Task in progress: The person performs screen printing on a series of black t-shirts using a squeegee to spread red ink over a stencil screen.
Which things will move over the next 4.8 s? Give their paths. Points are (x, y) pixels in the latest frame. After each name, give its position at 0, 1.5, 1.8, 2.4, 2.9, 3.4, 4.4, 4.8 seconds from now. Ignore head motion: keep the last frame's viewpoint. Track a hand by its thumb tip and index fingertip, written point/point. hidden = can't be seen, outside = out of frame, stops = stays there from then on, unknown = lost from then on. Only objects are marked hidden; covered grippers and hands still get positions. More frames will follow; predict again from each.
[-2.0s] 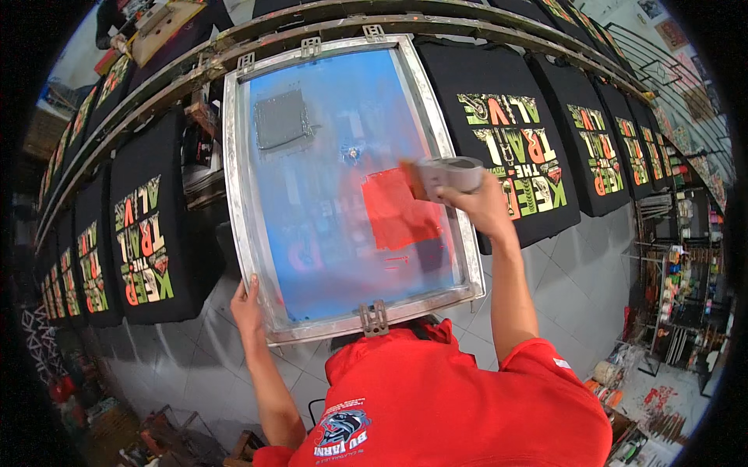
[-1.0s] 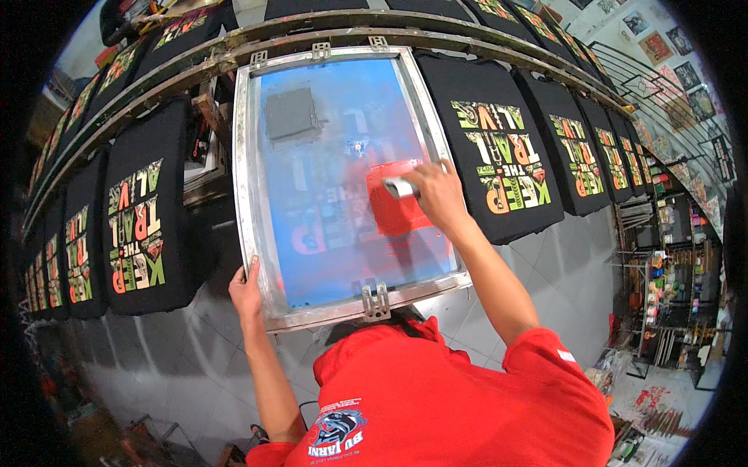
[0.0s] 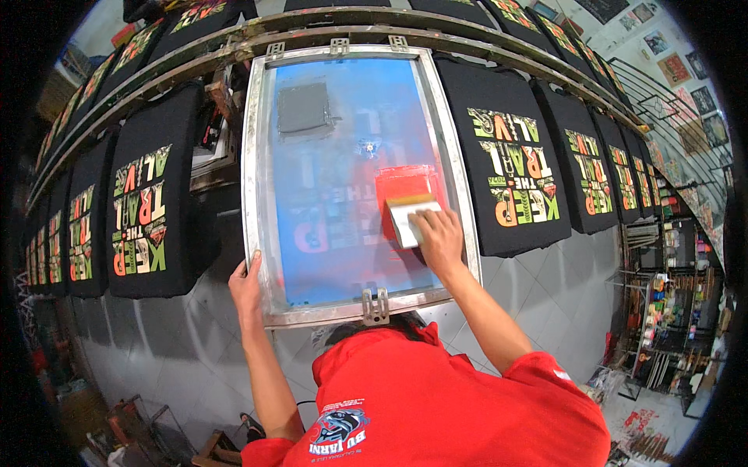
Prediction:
blue printing screen with metal frame: (355, 181) (354, 183) (358, 179) (365, 177) (320, 195) (155, 282) (122, 222) (119, 225)
metal-handled squeegee: (414, 219) (410, 212) (436, 232) (481, 195) (450, 186) (220, 252) (180, 209) (178, 219)
left hand: (258, 253)/(257, 254) (257, 255)/(257, 255) (256, 251)/(257, 250) (248, 254)/(249, 258) (199, 293)/(213, 294) (128, 369)/(137, 369) (96, 290)/(103, 292) (96, 281)/(101, 280)
right hand: (422, 227)/(414, 217) (425, 215)/(417, 208) (444, 241)/(443, 224) (503, 180)/(490, 176) (472, 168)/(455, 167) (223, 231)/(222, 230) (182, 192)/(186, 193) (179, 204)/(184, 200)

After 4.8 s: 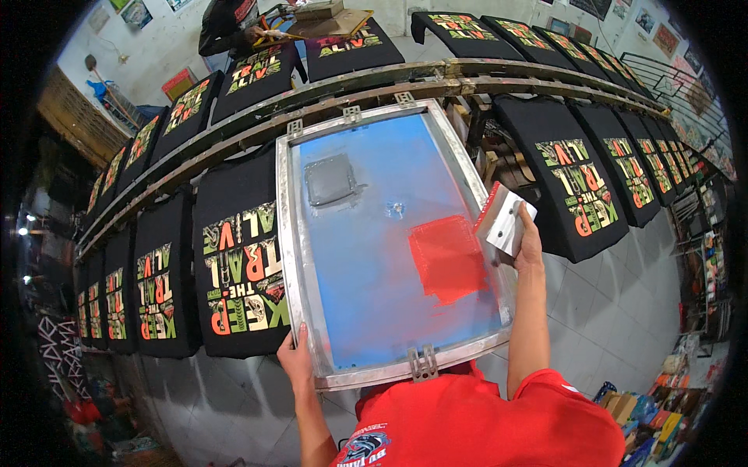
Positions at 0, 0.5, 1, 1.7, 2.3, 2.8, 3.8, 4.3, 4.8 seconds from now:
blue printing screen with metal frame: (390, 238) (410, 230) (412, 226) (410, 231) stops
metal-handled squeegee: (504, 221) (518, 217) (523, 220) (457, 239) (456, 222) (472, 271) (455, 227) (477, 281) (457, 243)
left hand: (301, 326)/(301, 325) (322, 319)/(319, 317) (327, 317)/(322, 316) (324, 311)/(321, 313) stops
right hand: (522, 203)/(507, 204) (534, 201)/(519, 201) (539, 205)/(528, 206) (465, 242)/(459, 237) (469, 220)/(458, 216) (485, 277)/(474, 268) (467, 222)/(458, 222) (488, 276)/(479, 273) (468, 239)/(461, 238)

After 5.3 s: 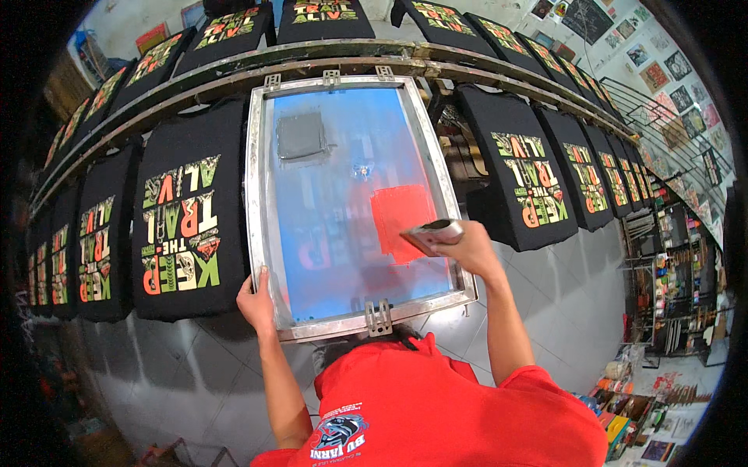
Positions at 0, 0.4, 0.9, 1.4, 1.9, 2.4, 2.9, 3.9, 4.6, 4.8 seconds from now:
blue printing screen with metal frame: (355, 201) (358, 202) (362, 199) (288, 212) (171, 239) (169, 233) (199, 233) stops
metal-handled squeegee: (432, 236) (465, 220) (468, 195) (424, 204) (264, 226) (263, 223) (204, 232) (208, 225) (207, 234) (212, 265)
left hand: (262, 270)/(258, 272) (257, 283)/(258, 288) (250, 295)/(260, 307) (201, 321)/(209, 329) (127, 321)/(129, 315) (127, 310)/(130, 306) (137, 309)/(141, 310) stops
right hand: (437, 248)/(438, 236) (485, 207)/(467, 205) (486, 181)/(472, 179) (444, 187)/(429, 183) (275, 206)/(275, 201) (276, 206)/(274, 201) (211, 240)/(210, 229) (218, 226)/(211, 221) (216, 237)/(208, 231) (217, 271)/(211, 263)

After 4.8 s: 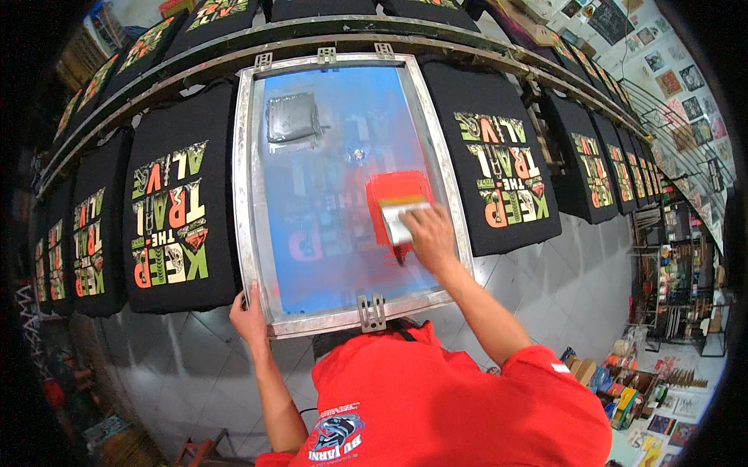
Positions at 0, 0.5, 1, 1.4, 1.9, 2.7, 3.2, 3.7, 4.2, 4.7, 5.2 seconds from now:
blue printing screen with metal frame: (348, 187) (349, 185) (347, 187) (353, 186) (350, 190) (157, 233) (151, 226) (157, 225) (186, 218) (181, 220) (178, 222)
metal-handled squeegee: (406, 219) (398, 182) (415, 237) (458, 194) (463, 175) (243, 218) (241, 205) (227, 222) (184, 220) (186, 222) (201, 271)
left hand: (253, 283)/(250, 288) (253, 281)/(250, 287) (254, 281)/(250, 286) (248, 280)/(246, 286) (239, 290)/(239, 294) (120, 312)/(126, 313) (118, 302)/(123, 300) (127, 299)/(132, 300) stops
right hand: (414, 226)/(404, 217) (413, 182)/(402, 176) (427, 240)/(424, 227) (482, 177)/(465, 177) (486, 163)/(470, 162) (255, 197)/(253, 192) (252, 187)/(247, 182) (234, 210)/(245, 203) (193, 226)/(188, 213) (192, 219)/(189, 217) (208, 262)/(200, 263)

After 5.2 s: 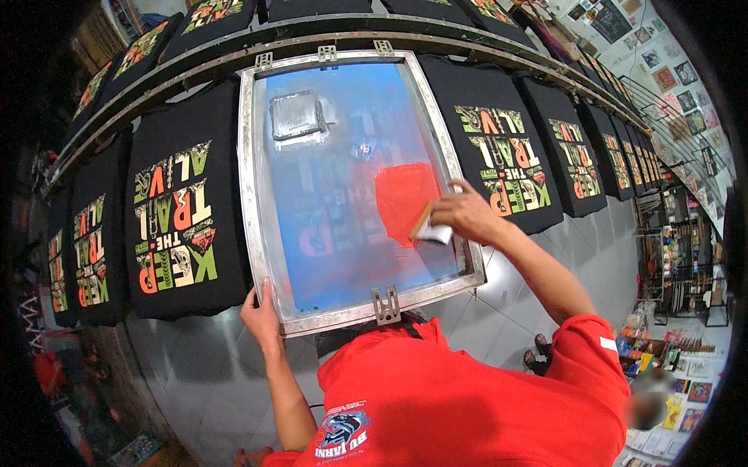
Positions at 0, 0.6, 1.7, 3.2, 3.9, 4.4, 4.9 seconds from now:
blue printing screen with metal frame: (356, 184) (355, 187) (354, 185) (296, 196) (161, 228) (173, 219) (194, 217)
metal-handled squeegee: (434, 225) (423, 200) (423, 234) (435, 182) (260, 218) (256, 216) (192, 253)
left hand: (265, 282)/(261, 285) (263, 283)/(261, 285) (264, 283)/(260, 286) (202, 315)/(200, 311) (126, 312)/(126, 306) (132, 307)/(134, 303) (132, 304)/(138, 302)
right hand: (445, 216)/(434, 218) (435, 203)/(431, 197) (435, 233)/(428, 228) (456, 163)/(440, 159) (271, 203)/(268, 194) (267, 198)/(264, 196) (188, 257)/(200, 241)

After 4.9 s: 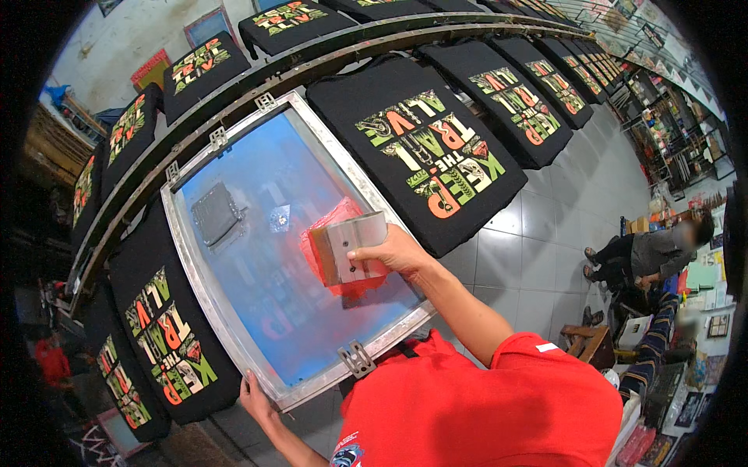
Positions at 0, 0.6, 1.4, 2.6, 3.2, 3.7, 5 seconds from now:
blue printing screen with metal frame: (288, 248) (295, 249) (294, 250) (294, 249) (293, 251) (291, 258) (325, 273)
metal-handled squeegee: (349, 250) (342, 236) (364, 275) (361, 273) (343, 257) (383, 232) (416, 181)
left hand: (247, 372)/(250, 368) (250, 367)/(251, 363) (252, 368)/(249, 365) (252, 368)/(251, 365) (253, 369)/(251, 367) (247, 364)/(244, 360) (325, 457)/(331, 464)
right hand: (352, 253)/(351, 237) (358, 241)/(346, 230) (374, 279)/(363, 273) (373, 276)/(360, 271) (352, 254)/(349, 253) (386, 215)/(380, 218) (420, 157)/(401, 182)

